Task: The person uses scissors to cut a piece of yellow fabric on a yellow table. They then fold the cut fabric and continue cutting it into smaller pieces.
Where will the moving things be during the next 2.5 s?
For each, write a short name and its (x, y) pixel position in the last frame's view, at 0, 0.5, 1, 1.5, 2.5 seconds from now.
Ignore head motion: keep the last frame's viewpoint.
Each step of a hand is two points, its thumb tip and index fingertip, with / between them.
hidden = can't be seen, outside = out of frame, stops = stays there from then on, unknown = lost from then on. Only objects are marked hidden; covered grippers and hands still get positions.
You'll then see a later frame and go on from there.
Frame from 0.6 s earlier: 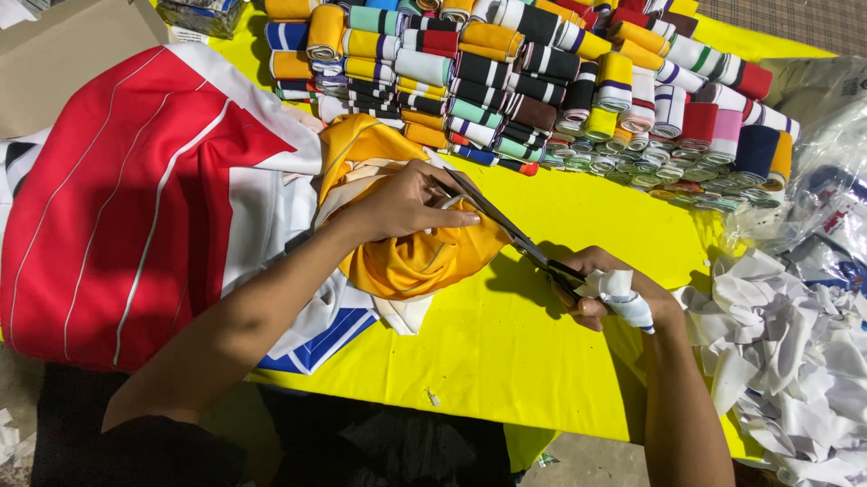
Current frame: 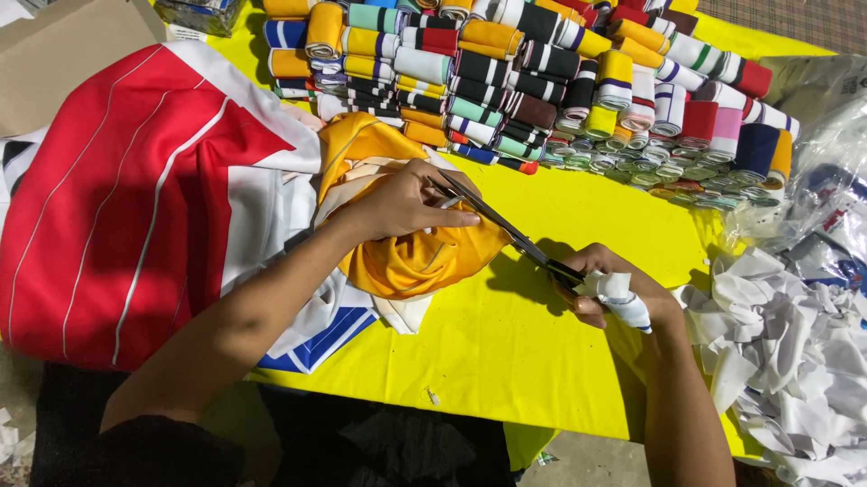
large black scissors with cloth-wrapped handle: (528, 249) (528, 250) (533, 242) (567, 236) (563, 172)
yellow-orange fabric with white trim: (423, 248) (423, 250) (423, 241) (426, 237) (436, 276)
left hand: (470, 223)/(480, 207) (475, 224)/(477, 213) (466, 207)/(468, 196) (475, 204)/(478, 177) (424, 248)/(396, 264)
right hand: (568, 306)/(582, 314) (562, 305)/(577, 312) (580, 307)/(583, 313) (595, 306)/(586, 298) (535, 235)/(544, 239)

